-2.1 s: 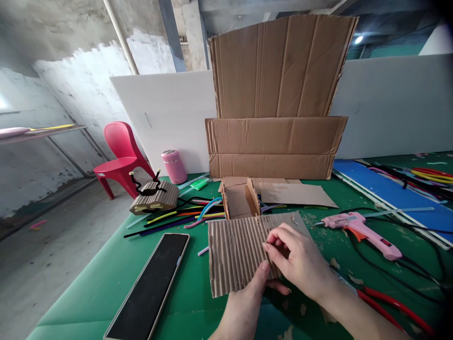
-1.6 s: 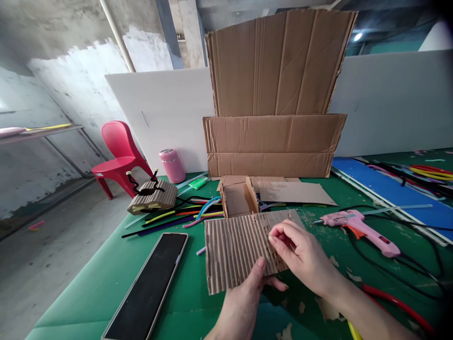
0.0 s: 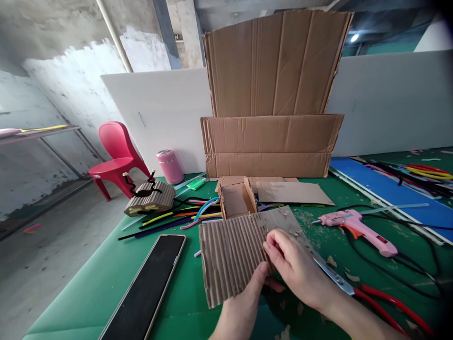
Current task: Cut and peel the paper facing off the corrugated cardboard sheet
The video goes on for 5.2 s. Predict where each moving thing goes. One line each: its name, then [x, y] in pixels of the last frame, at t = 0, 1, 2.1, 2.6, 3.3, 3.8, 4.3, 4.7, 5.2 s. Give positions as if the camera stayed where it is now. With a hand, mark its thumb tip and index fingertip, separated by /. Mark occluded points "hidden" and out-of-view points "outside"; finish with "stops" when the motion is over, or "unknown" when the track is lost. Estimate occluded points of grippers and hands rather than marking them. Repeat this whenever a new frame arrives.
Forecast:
corrugated cardboard sheet: [251, 251] [253, 250] [244, 246] [248, 248] [247, 248] [246, 242] [245, 244] stops
left hand: [266, 264]/[271, 263] [269, 267]/[281, 289] [258, 261]/[270, 260] [265, 264]/[264, 254] [262, 262]/[262, 255] [253, 257]/[267, 270] unknown
right hand: [270, 241]/[274, 254] [273, 247]/[267, 246] [278, 236]/[278, 243] [266, 250]/[269, 258] [267, 249]/[272, 260] [269, 250]/[266, 252] [271, 248]/[277, 261] [268, 252]/[268, 257] [282, 225]/[285, 237]

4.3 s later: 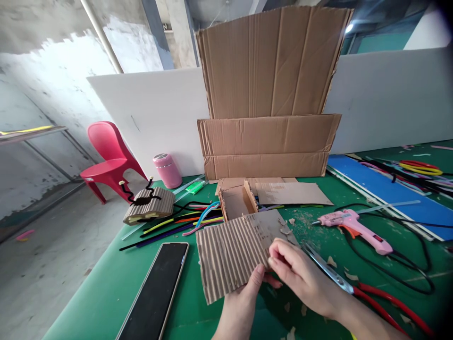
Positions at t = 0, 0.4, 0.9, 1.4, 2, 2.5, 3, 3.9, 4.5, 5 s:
corrugated cardboard sheet: [249, 250] [249, 251] [247, 251] [247, 249] [246, 251] [247, 245] [256, 247] [252, 250] [256, 242] [257, 243]
right hand: [275, 254]/[281, 266] [272, 257]/[273, 263] [285, 231]/[288, 242] [274, 255]/[272, 254] [268, 249]/[270, 255] [278, 227]/[273, 215] [240, 275]/[244, 280] [261, 218]/[256, 213] [262, 209]/[261, 216] [274, 200]/[271, 205]

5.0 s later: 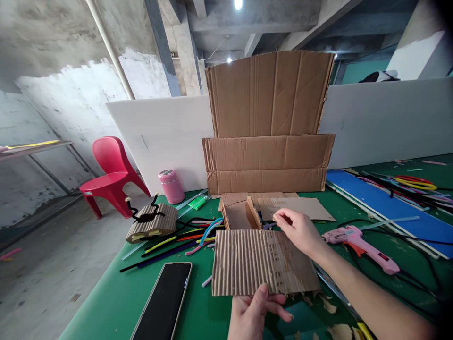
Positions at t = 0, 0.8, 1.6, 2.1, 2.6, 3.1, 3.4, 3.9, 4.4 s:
corrugated cardboard sheet: [263, 263] [258, 233] [289, 289] [283, 290] [285, 293] [290, 289] [293, 291] [290, 300] [302, 311]
left hand: [264, 279]/[283, 305] [287, 307]/[285, 297] [273, 271]/[275, 281] [273, 287]/[272, 270] [275, 284]/[276, 271] [269, 278]/[273, 274] [272, 280]/[276, 270] [277, 284]/[281, 286] [271, 285]/[276, 280]
right hand: [278, 217]/[276, 221] [267, 229]/[262, 229] [281, 258]/[273, 256] [274, 267]/[274, 272] [273, 261]/[271, 269] [302, 237]/[303, 247] [287, 263]/[278, 262] [279, 269]/[278, 277] [284, 262]/[274, 257]

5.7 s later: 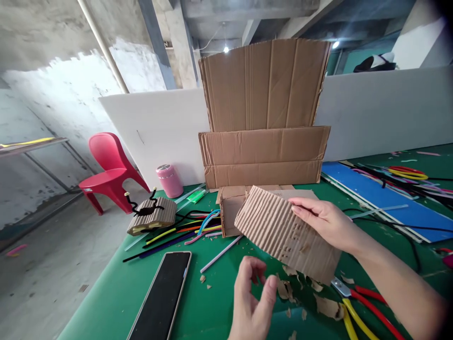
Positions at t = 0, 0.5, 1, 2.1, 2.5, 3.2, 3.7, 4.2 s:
corrugated cardboard sheet: [289, 233] [266, 257] [257, 264] [265, 260] [265, 255] [272, 266] [265, 255] [254, 252]
left hand: [274, 276]/[270, 272] [262, 257]/[259, 246] [263, 269]/[256, 258] [263, 260]/[267, 257] [259, 259]/[266, 255] [278, 272]/[289, 270] [263, 262]/[270, 252] [254, 257]/[259, 241]
right hand: [295, 208]/[285, 201] [280, 223]/[271, 216] [266, 241]/[265, 242] [279, 219]/[282, 226] [329, 264]/[327, 255] [277, 232]/[284, 241] [291, 220]/[284, 212] [387, 332]/[379, 311]

